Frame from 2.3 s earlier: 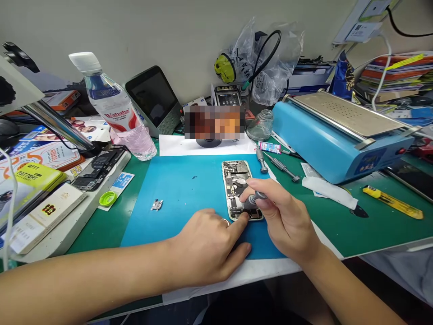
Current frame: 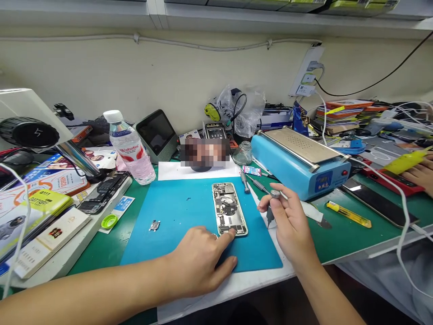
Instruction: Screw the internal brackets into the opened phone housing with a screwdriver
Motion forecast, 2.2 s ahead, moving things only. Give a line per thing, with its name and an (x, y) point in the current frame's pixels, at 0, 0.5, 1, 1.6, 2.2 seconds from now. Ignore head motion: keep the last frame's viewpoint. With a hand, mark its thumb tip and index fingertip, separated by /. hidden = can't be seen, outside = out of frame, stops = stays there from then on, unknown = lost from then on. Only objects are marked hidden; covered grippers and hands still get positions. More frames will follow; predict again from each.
silver precision screwdriver: (272, 208) (283, 204) (285, 213) (277, 206) (262, 202)
right hand: (273, 196)/(269, 187) (284, 198)/(281, 225) (267, 201)/(280, 230) (260, 195)/(273, 222) (243, 189)/(242, 207)

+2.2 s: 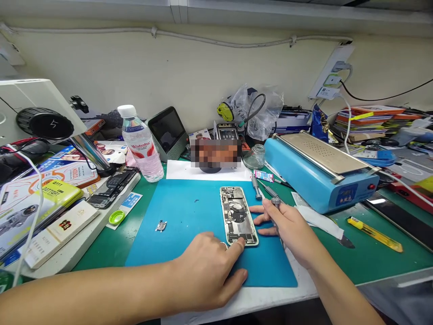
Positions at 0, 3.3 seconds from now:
silver precision screwdriver: (277, 213) (258, 220)
right hand: (257, 196)/(254, 215) (227, 167)/(222, 163)

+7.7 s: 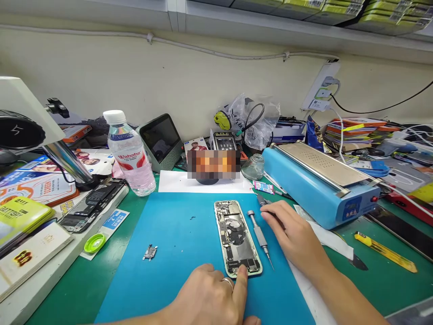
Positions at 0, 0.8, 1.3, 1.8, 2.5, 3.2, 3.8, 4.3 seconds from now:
gray precision screwdriver: (262, 201) (298, 218) (298, 207) (293, 216) (287, 223) (293, 223) (298, 231) (295, 231)
left hand: (257, 314)/(248, 268) (252, 313)/(245, 269) (251, 305)/(248, 272) (254, 306)/(249, 274) (253, 305)/(247, 269) (253, 303)/(248, 273) (256, 305)/(249, 272) (257, 306)/(248, 273)
right hand: (265, 212)/(260, 212) (320, 215)/(308, 209) (341, 193)/(318, 199) (327, 200)/(307, 203) (289, 210)/(285, 203) (278, 217)/(279, 218) (277, 219)/(277, 224) (274, 219)/(273, 224)

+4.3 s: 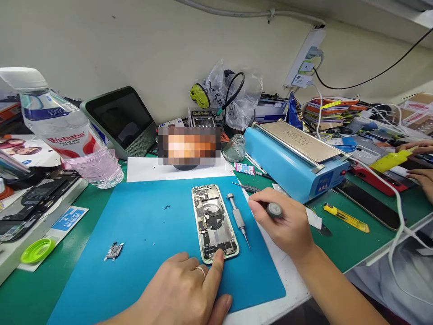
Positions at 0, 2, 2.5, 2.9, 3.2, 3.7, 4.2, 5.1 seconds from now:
gray precision screwdriver: (272, 209) (237, 206) stops
small metal bracket: (114, 251) (114, 251) hidden hidden hidden hidden (186, 210) (222, 238)
right hand: (252, 199)/(250, 204) (121, 253)/(127, 240) (116, 249)/(117, 251) (128, 244)/(123, 256) (137, 238)/(140, 249) (145, 233)/(142, 244) (190, 204)/(187, 204) (227, 229)/(221, 231)

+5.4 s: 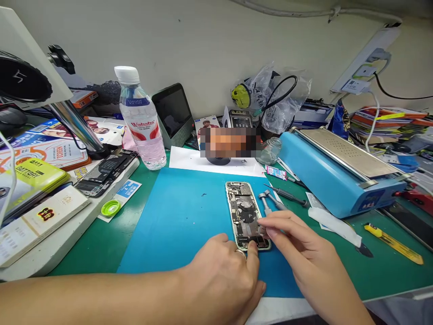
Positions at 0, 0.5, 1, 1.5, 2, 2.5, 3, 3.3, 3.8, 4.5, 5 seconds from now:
small metal bracket: (262, 229) (258, 236) (258, 248) (259, 250) (254, 233) (237, 227) (236, 226) (236, 227) (239, 226) (241, 229) (242, 230)
left hand: (265, 286)/(257, 244) (263, 281)/(253, 253) (262, 280)/(251, 263) (261, 280)/(250, 263) (261, 283)/(255, 243) (273, 303)/(257, 275) (273, 307)/(252, 296) (272, 308)/(251, 293) (272, 310)/(249, 298) (266, 288)/(244, 239) (256, 282)/(239, 230)
right hand: (265, 224)/(256, 225) (263, 231)/(254, 229) (262, 245)/(254, 240) (262, 253)/(252, 247) (260, 233)/(251, 229) (240, 226)/(233, 225) (241, 225)/(231, 226) (240, 227)/(232, 228) (253, 230)/(241, 224) (258, 237)/(244, 227) (257, 237)/(242, 225)

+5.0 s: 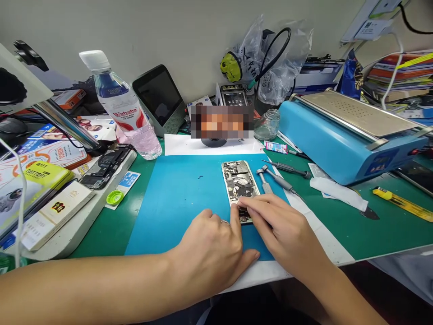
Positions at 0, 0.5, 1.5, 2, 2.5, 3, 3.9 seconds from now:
silver precision screwdriver: (265, 184) (265, 184) (267, 189) (294, 192) (312, 217) (345, 172) hidden
right hand: (252, 209)/(237, 199) (252, 209)/(238, 199) (266, 190)/(264, 188) (302, 199)/(293, 173) (303, 221)/(296, 208) (335, 190)/(329, 170) (277, 176)/(266, 162)

